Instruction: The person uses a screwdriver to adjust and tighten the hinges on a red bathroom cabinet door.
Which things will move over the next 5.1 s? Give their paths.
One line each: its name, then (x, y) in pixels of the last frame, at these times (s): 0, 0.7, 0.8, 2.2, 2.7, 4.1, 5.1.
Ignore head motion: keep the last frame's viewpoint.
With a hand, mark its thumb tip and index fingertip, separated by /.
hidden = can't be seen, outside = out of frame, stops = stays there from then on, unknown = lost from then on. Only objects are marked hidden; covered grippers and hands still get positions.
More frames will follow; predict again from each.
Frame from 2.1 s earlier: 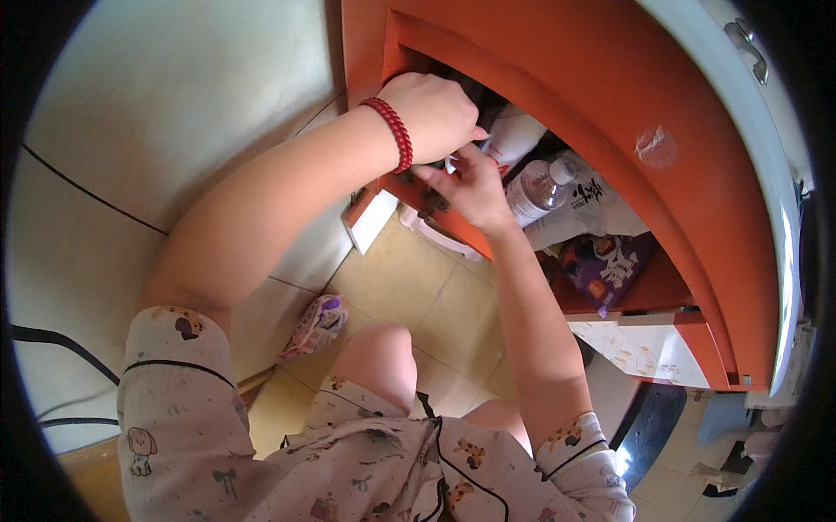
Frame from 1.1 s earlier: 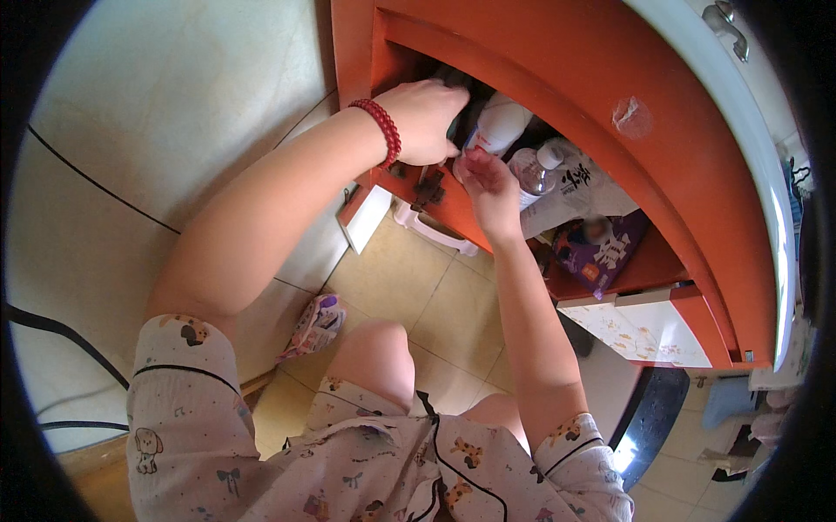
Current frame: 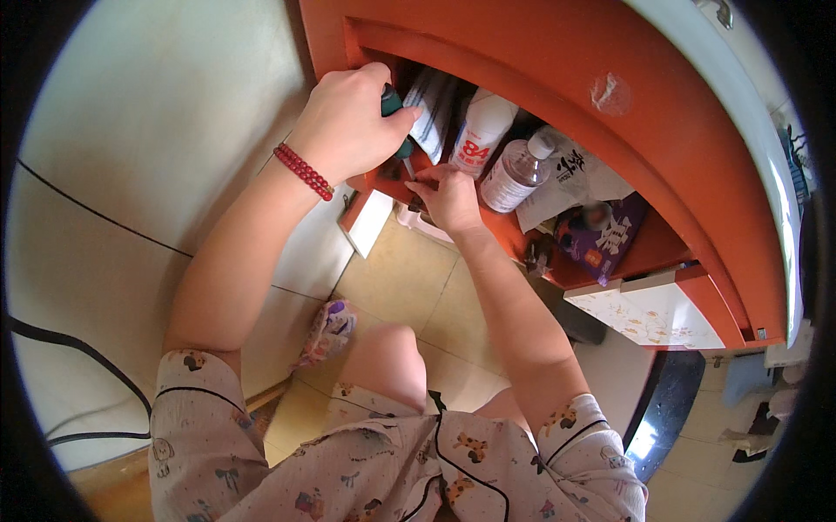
green-handled screwdriver: (397, 130) (338, 177) (334, 185) (547, 226) (564, 237) (554, 224) (564, 220)
left hand: (411, 109)/(378, 103) (335, 152)/(307, 163) (328, 160)/(303, 171) (547, 217)/(544, 195) (557, 237)/(573, 223) (549, 222)/(555, 207) (564, 219)/(571, 204)
right hand: (413, 185)/(421, 179) (418, 184)/(421, 180) (420, 184)/(422, 181) (526, 271)/(521, 267) (526, 287)/(527, 286) (514, 294)/(519, 292) (514, 307)/(517, 304)

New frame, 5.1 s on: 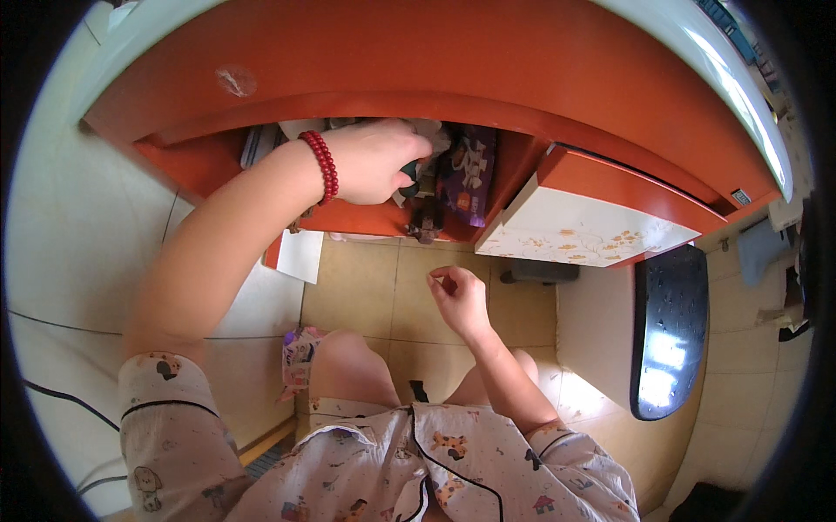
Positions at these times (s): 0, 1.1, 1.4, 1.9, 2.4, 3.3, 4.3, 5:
left hand: (405, 180)/(412, 161) (418, 187)/(428, 179) (427, 184)/(429, 166) (430, 181)/(424, 169) (414, 158)/(415, 152) (416, 181)/(400, 170) (425, 173)/(407, 168) (416, 174)/(412, 161)
right hand: (433, 282)/(437, 278) (414, 207)/(427, 193) (411, 190)/(426, 178) (412, 190)/(423, 177) (412, 186)/(420, 173) (404, 193)/(417, 184) (411, 194)/(417, 185) (415, 185)/(422, 178)

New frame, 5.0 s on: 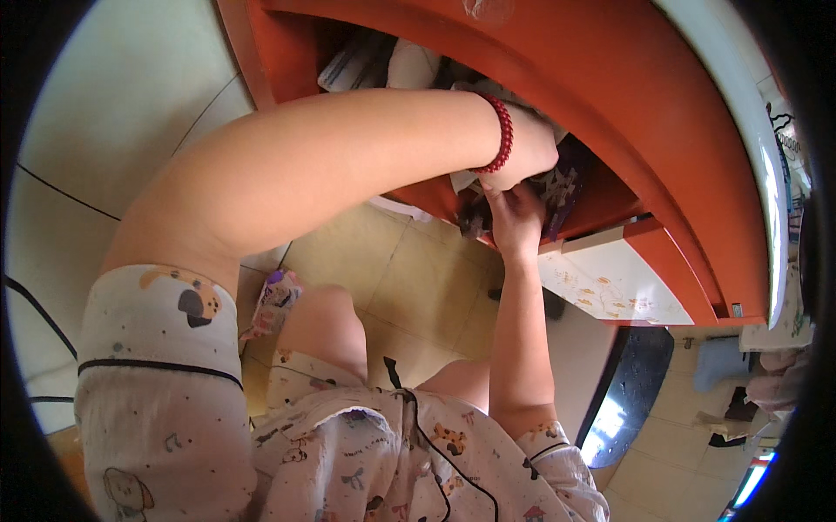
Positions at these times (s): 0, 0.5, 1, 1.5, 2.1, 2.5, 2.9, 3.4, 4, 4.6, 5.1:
left hand: (501, 173)/(500, 159) (500, 175)/(491, 160) (526, 170)/(519, 159) (544, 190)/(519, 172) (524, 180)/(529, 168) (536, 186)/(518, 157) (535, 183)/(524, 153) (545, 188)/(517, 159) (524, 170)/(512, 151) (541, 166)/(520, 136) (518, 163)/(507, 133)
right hand: (485, 181)/(490, 176) (477, 182)/(486, 176) (489, 178)/(504, 175) (496, 179)/(504, 181) (498, 173)/(511, 165) (497, 173)/(518, 160) (496, 175)/(517, 164) (485, 178)/(504, 165) (485, 178)/(501, 161) (491, 176)/(513, 159) (485, 175)/(502, 160)

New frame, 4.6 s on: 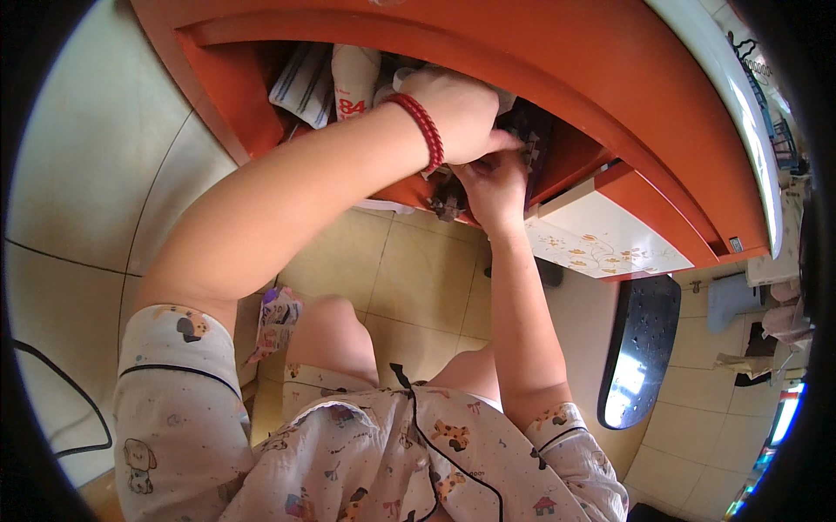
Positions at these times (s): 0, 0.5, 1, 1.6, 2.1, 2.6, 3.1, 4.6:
green-handled screwdriver: hidden (478, 122) (476, 135) (469, 139) hidden hidden hidden (443, 155)
left hand: (500, 135)/(474, 109) (476, 136)/(460, 109) (456, 147)/(470, 122) (450, 146)/(471, 129) (469, 147)/(455, 117) (491, 158)/(478, 140) (462, 148)/(448, 126) (434, 147)/(446, 128)
right hand: (455, 155)/(474, 133) (448, 155)/(462, 137) (449, 155)/(464, 138) (446, 160)/(464, 144) (446, 162)/(465, 147) (452, 156)/(467, 150) (449, 164)/(460, 146) (421, 286)/(422, 282)

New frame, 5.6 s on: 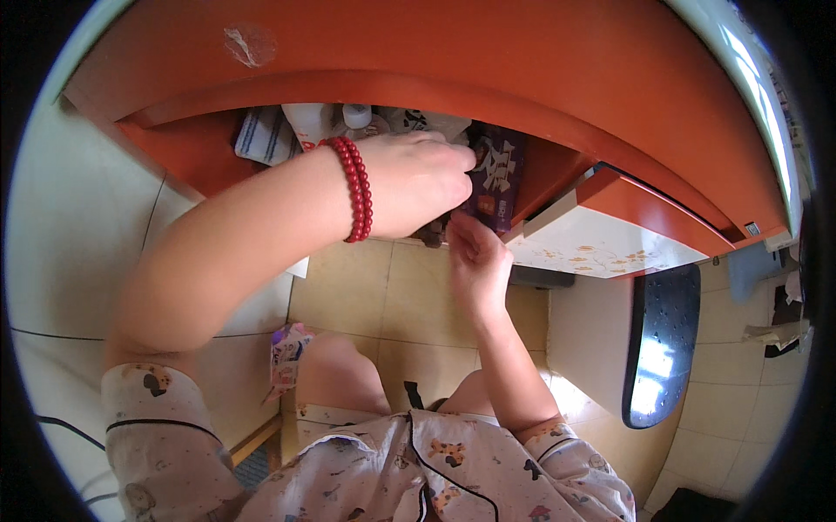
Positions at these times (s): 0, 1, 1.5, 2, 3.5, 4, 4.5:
green-handled screwdriver: hidden (424, 212) (389, 197) (393, 204) hidden hidden hidden
left hand: (420, 197)/(435, 191) (403, 200)/(393, 190) (370, 198)/(363, 188) (380, 204)/(371, 196) (439, 188)/(433, 180) (442, 193)/(435, 176) (438, 187)/(436, 171)
right hand: (450, 235)/(456, 220) (430, 311)/(430, 304) (456, 309)/(456, 303) (449, 313)/(449, 307) (423, 212)/(434, 188) (427, 197)/(433, 177) (427, 200)/(424, 178)

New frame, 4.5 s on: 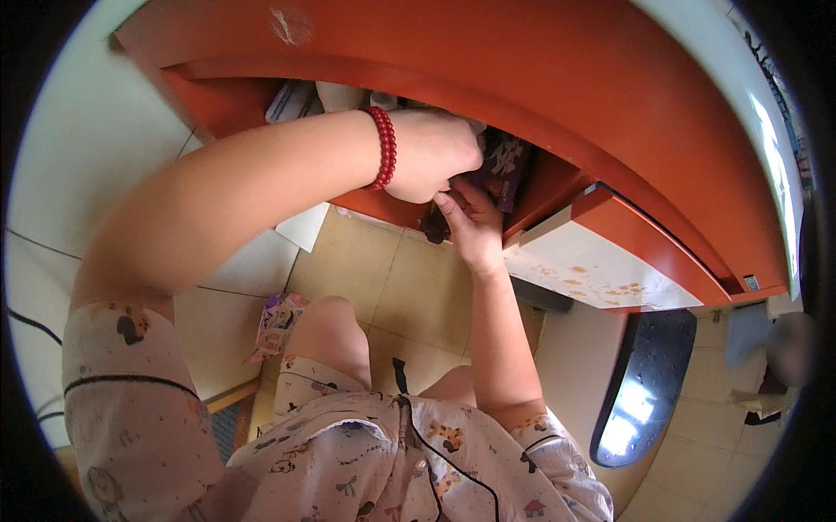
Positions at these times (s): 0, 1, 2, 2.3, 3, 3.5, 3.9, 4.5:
green-handled screwdriver: hidden hidden hidden hidden (437, 193) (392, 157) (314, 194) (293, 232)
purple plastic packet: (502, 167) (502, 167) (502, 167) (502, 167) (502, 167) (498, 179) (485, 164) (484, 129)
left hand: (448, 184)/(450, 169) (440, 179)/(444, 165) (455, 178)/(451, 166) (459, 190)/(455, 175) (436, 170)/(422, 144) (379, 165)/(382, 141) (287, 197)/(286, 178) (262, 237)/(261, 217)
right hand: (438, 196)/(440, 175) (431, 193)/(434, 177) (441, 189)/(446, 174) (439, 194)/(449, 177) (462, 212)/(475, 183) (461, 234)/(476, 203) (449, 199)/(487, 185) (463, 127)/(504, 112)

